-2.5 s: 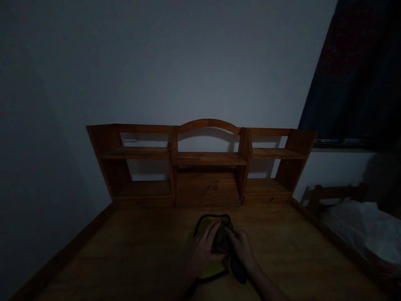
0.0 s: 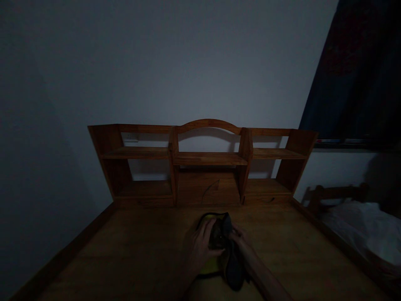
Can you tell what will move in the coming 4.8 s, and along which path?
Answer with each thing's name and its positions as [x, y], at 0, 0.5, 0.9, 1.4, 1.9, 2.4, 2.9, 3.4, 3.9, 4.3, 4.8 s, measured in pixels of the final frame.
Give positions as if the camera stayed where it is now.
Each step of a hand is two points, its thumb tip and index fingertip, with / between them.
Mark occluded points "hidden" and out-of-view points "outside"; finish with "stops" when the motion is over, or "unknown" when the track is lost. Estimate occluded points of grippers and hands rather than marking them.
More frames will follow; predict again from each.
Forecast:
left hand: [220, 250]/[215, 219] [221, 253]/[218, 222] [220, 252]/[219, 223] [221, 251]/[218, 221] [221, 251]/[219, 222] [220, 250]/[216, 220] [220, 251]/[215, 222] [217, 245]/[211, 218] [217, 255]/[218, 221] [220, 251]/[213, 218] [222, 260]/[219, 223]

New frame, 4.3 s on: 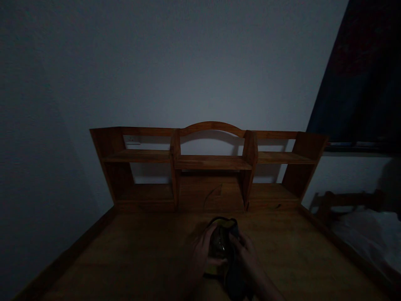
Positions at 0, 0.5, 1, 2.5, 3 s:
small clear glass jar: [219, 243] [222, 251] [220, 247] [221, 251] [218, 246]
yellow and gray cleaning cloth: [231, 264] [233, 270] [232, 270] [233, 272] [231, 266]
left hand: [222, 262]/[216, 226] [225, 273]/[222, 232] [224, 267]/[220, 231] [223, 268]/[219, 232] [221, 261]/[218, 228]
right hand: [231, 235]/[228, 228] [229, 240]/[228, 234] [227, 247]/[226, 234] [231, 242]/[227, 236] [227, 241]/[225, 232]

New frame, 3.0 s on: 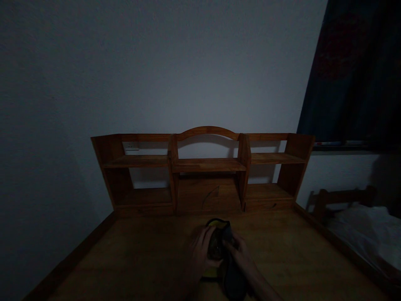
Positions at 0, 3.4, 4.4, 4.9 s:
small clear glass jar: [216, 245] [218, 253] [215, 245] [213, 243]
yellow and gray cleaning cloth: [228, 264] hidden [225, 274] [223, 274]
left hand: [219, 261]/[215, 228] [222, 269]/[220, 233] [219, 260]/[212, 227] [218, 259]/[210, 228]

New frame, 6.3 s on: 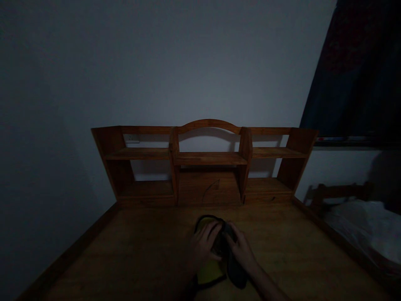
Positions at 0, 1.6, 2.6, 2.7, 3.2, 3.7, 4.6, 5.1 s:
small clear glass jar: [219, 242] [217, 239] [217, 235] [217, 235] [216, 234] [215, 233] [219, 241] [214, 232]
yellow and gray cleaning cloth: [224, 262] [224, 260] [225, 253] [225, 254] [224, 254] [224, 257] [223, 261] [222, 257]
left hand: [221, 260]/[221, 225] [222, 255]/[218, 221] [219, 249]/[216, 219] [219, 250]/[216, 219] [220, 251]/[214, 219] [219, 247]/[212, 217] [220, 252]/[223, 225] [221, 246]/[213, 217]

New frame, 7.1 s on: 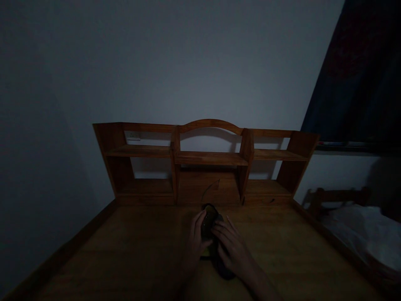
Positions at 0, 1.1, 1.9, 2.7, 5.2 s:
yellow and gray cleaning cloth: [216, 253] [215, 264] [215, 267] [216, 264] [216, 253]
left hand: [210, 235]/[205, 214] [203, 233]/[209, 219] [206, 234]/[213, 221] [206, 235]/[217, 222] [215, 238]/[208, 218]
right hand: [223, 244]/[211, 232] [215, 247]/[210, 241] [217, 248]/[211, 234] [216, 245]/[212, 238] [216, 250]/[215, 246]

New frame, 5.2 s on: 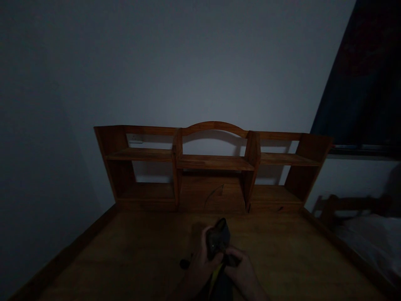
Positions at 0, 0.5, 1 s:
left hand: [219, 251]/[211, 227] [209, 233]/[212, 228] unknown
right hand: [220, 265]/[219, 260] [220, 256]/[220, 247] [223, 263]/[220, 252]

